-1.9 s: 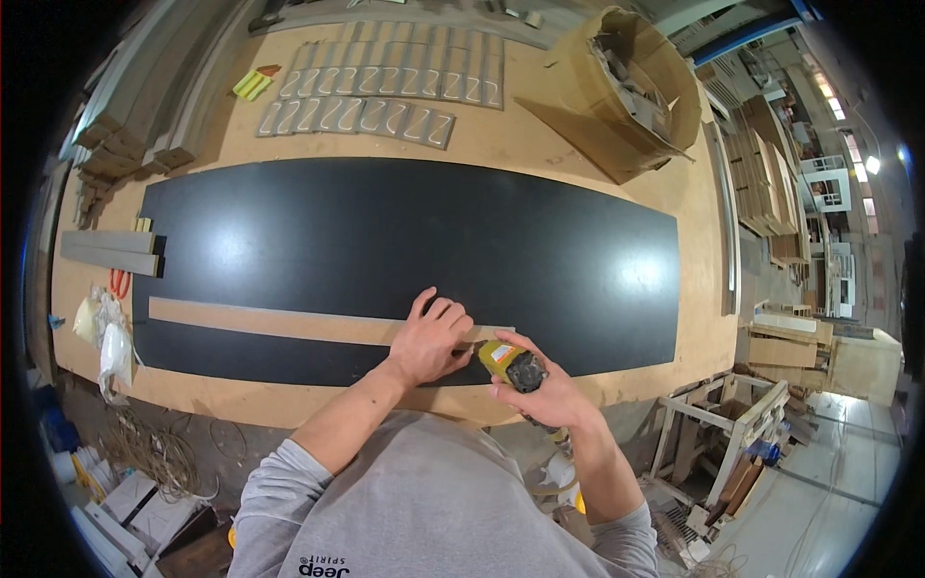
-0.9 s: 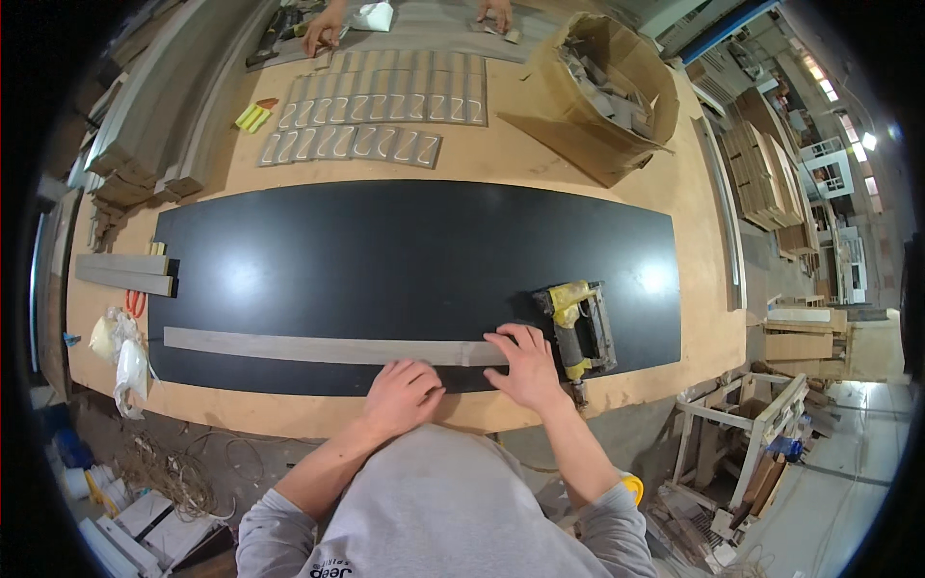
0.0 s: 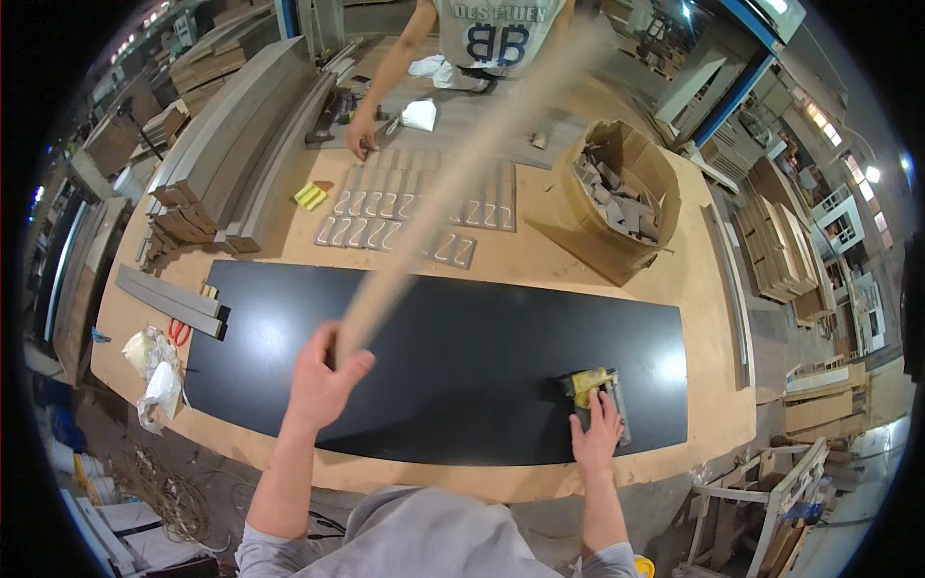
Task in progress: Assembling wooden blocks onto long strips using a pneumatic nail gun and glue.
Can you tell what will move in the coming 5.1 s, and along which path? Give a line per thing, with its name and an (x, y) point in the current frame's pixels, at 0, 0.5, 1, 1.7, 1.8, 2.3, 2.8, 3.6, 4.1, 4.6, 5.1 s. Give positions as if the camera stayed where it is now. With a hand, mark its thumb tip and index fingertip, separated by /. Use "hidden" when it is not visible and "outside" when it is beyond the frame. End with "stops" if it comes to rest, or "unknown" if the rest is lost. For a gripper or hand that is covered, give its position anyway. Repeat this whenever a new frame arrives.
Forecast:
yellow pneumatic nail gun: (597, 405) (635, 394) stops
long wooden strip: (441, 207) (390, 397) (387, 399) (374, 397) (377, 395) (396, 396) (382, 395) (367, 419) stops
small wooden block with glue: (462, 251) (462, 251) (462, 251) (499, 334) (498, 360) (465, 447) (551, 429) (501, 438) hidden hidden hidden
left hand: (357, 342)/(348, 325) (380, 414)/(371, 380) (391, 416)/(379, 384) (363, 414)/(357, 384) (371, 413)/(365, 384) (452, 417)/(457, 421) (424, 412)/(429, 384) (468, 450)/(475, 423) (463, 444)/(472, 419) stops
right hand: (574, 421)/(595, 392) (515, 311)/(535, 283) (481, 271)/(504, 246) (507, 367)/(519, 342) (505, 393)/(518, 365) (482, 467)/(485, 439) (548, 455)/(565, 431) (511, 448)/(511, 422) (501, 448)/(499, 422) stops

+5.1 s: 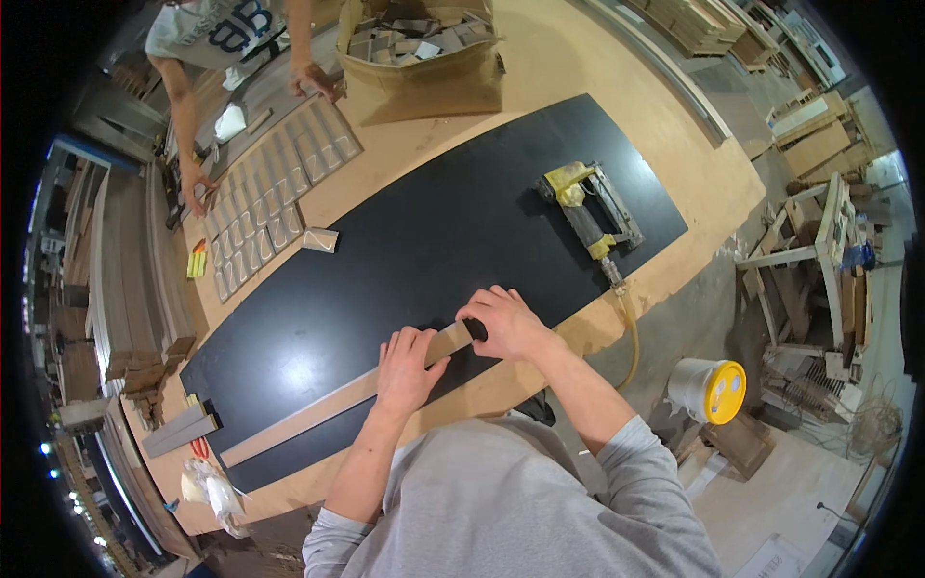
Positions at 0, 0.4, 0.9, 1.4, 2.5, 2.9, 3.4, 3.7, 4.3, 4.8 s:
yellow pneumatic nail gun: (590, 210) (590, 210) (590, 210) (590, 210) (539, 305) (509, 329) (517, 343) (521, 338) (478, 348) (480, 345)
long wooden strip: (341, 399) (351, 394) (351, 393) (350, 394) (333, 406) (334, 405) (332, 407) (332, 405) (325, 410) (324, 411)
left hand: (443, 363)/(433, 334) (440, 364)/(432, 334) (437, 364)/(429, 334) (443, 362)/(433, 334) (462, 357)/(450, 331) (462, 357)/(450, 330) (462, 356)/(450, 331) (462, 357)/(450, 330) (452, 364)/(435, 343) (453, 363)/(436, 344)
right hand: (479, 344)/(466, 323) (478, 343)/(465, 323) (464, 355)/(468, 335) (476, 353)/(470, 332) (532, 296)/(517, 247) (494, 347)/(477, 303) (501, 363)/(486, 317) (502, 361)/(487, 306) (469, 376)/(444, 326) (466, 375)/(445, 325)

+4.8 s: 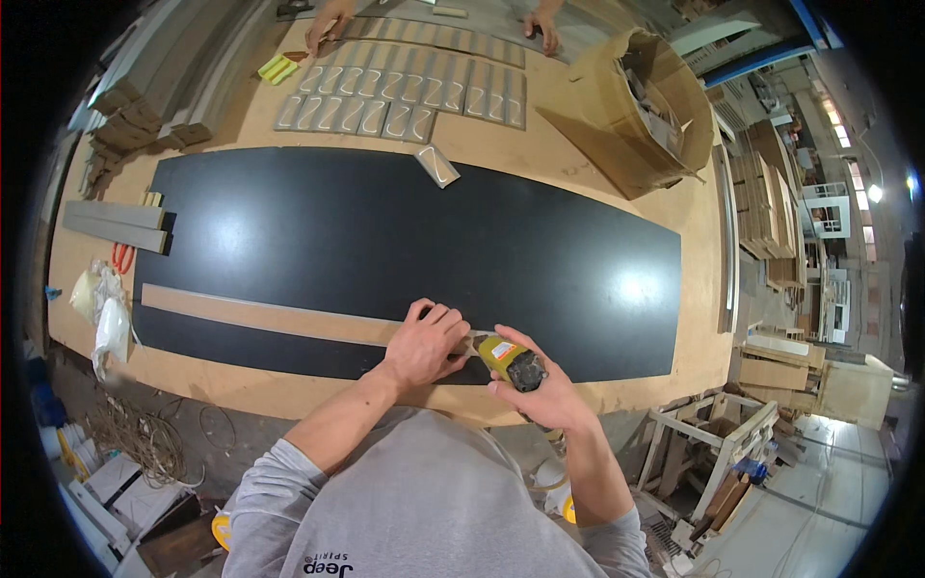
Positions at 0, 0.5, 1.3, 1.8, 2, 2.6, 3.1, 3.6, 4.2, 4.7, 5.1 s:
yellow pneumatic nail gun: (512, 364) (508, 371) (584, 342) stops
long wooden strip: (309, 322) (313, 321) (336, 331) (329, 337) (260, 295) (312, 270) (323, 292) (357, 310) (629, 269) (695, 314) (731, 265)
small wooden block with glue: hidden hidden (496, 341) (515, 366) (515, 384) (552, 429) (545, 457) (556, 484) (618, 485) (668, 406) (726, 337)
left hand: (461, 358)/(462, 333) (460, 357)/(461, 332) (433, 361)/(433, 352) (314, 316)/(335, 300) (283, 296)/(312, 267) (142, 227)/(187, 167) (133, 210)/(185, 172) (153, 177)/(226, 151) (658, 320)/(662, 322) (560, 276)/(553, 247) (533, 273)/(523, 233)
right hand: (496, 384)/(499, 329) (491, 390)/(496, 336) (495, 360)/(502, 320) (511, 384)/(517, 350) (501, 393)/(509, 361) (539, 397)/(555, 373) (514, 424)/(533, 399) (511, 455)/(524, 433) (544, 465)/(565, 451) (638, 406)/(649, 407) (699, 338)/(705, 340)

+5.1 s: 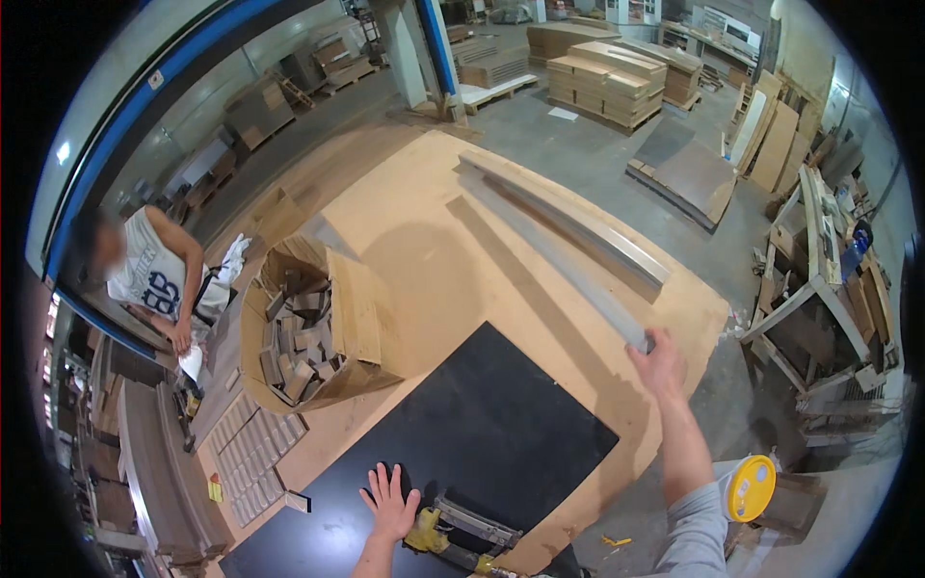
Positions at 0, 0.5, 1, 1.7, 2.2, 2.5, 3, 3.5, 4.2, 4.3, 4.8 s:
yellow pneumatic nail gun: (460, 535) (460, 535) (460, 535) (460, 535) (460, 535) (460, 535) (460, 535) (451, 532) (395, 572) stops
long wooden strip: (561, 260) (557, 203) (558, 198) (571, 210) (573, 209) (561, 203) stops
small wooden block with glue: (636, 337) (632, 256) (630, 247) (657, 265) (659, 266) (659, 262) (659, 262) hidden hidden hidden hidden
right hand: (631, 349)/(647, 333) (634, 274)/(647, 259) (641, 264)/(651, 245) (666, 287)/(672, 264) (668, 275)/(684, 271) (684, 253)/(687, 263) (584, 433)/(581, 419) (495, 549)/(473, 542) (407, 562)/(393, 543) (403, 560)/(389, 542) (401, 564)/(391, 550)

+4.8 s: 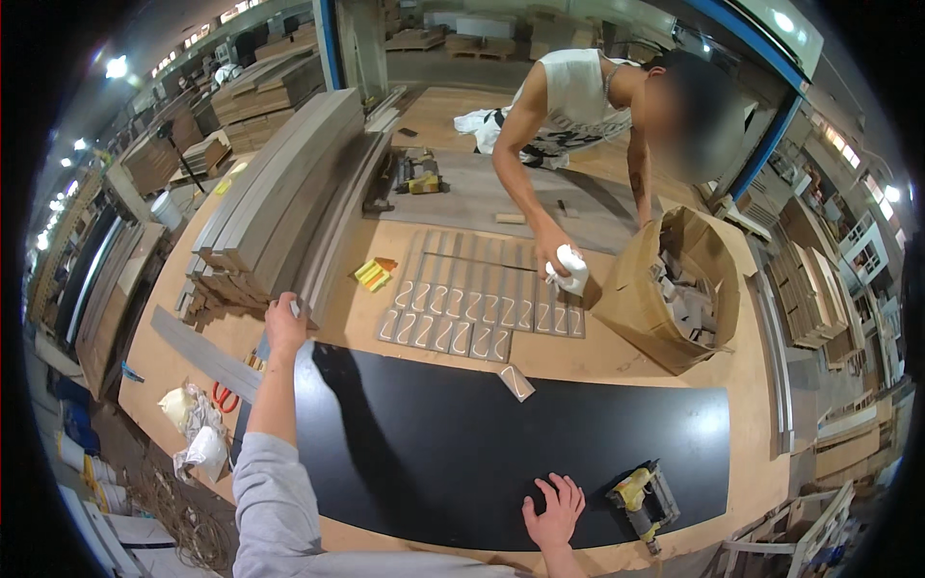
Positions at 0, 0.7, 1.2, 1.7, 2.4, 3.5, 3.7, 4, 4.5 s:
long wooden strip: (327, 217) (393, 391) (413, 483) (428, 482) (418, 472) (435, 478) (422, 481) (426, 491) (418, 485)
small wooden block with glue: (516, 381) (516, 381) (516, 381) (516, 381) (516, 381) (543, 436) (553, 449) (586, 470) (546, 529)
left hand: (300, 312)/(290, 295) (499, 527)/(496, 516) (449, 499)/(461, 490) (450, 489)/(464, 492) (484, 506)/(481, 479) (483, 509)/(480, 484) (474, 514)/(472, 488) (490, 515)/(488, 492) (512, 515)/(521, 511)
right hand: (528, 501)/(539, 484) (465, 510)/(479, 476) (597, 502)/(601, 483) (599, 495)/(609, 476) (564, 457)/(578, 439) (527, 445)/(562, 416) (556, 461)/(569, 431) (582, 481)/(591, 457) (539, 537)/(547, 509)

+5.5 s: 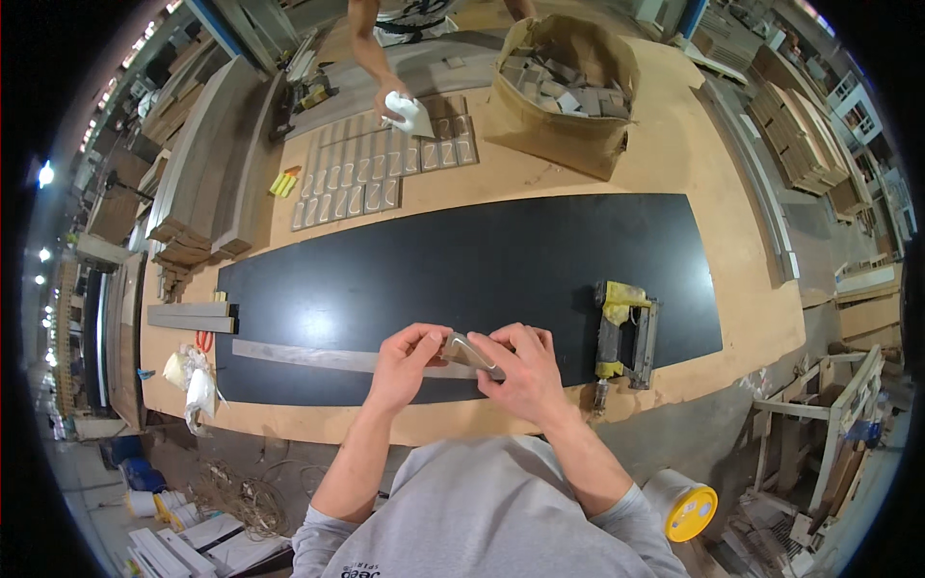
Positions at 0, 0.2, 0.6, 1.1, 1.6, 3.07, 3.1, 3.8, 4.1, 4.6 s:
small wooden block with glue: (471, 355) (481, 356) (492, 354) (483, 352) (475, 351) (528, 356) stops
left hand: (434, 331)/(446, 337) (446, 342)/(457, 332) (461, 325)/(471, 326) (458, 324)/(461, 331) (456, 326)/(455, 327) (487, 368)/(490, 343) (485, 366)/(486, 343) (492, 373)/(500, 340) stops
right hand: (486, 373)/(472, 340) (495, 373)/(484, 340) (500, 374)/(496, 338) (492, 375)/(487, 338) (486, 369)/(478, 333) (525, 371)/(524, 346) stops

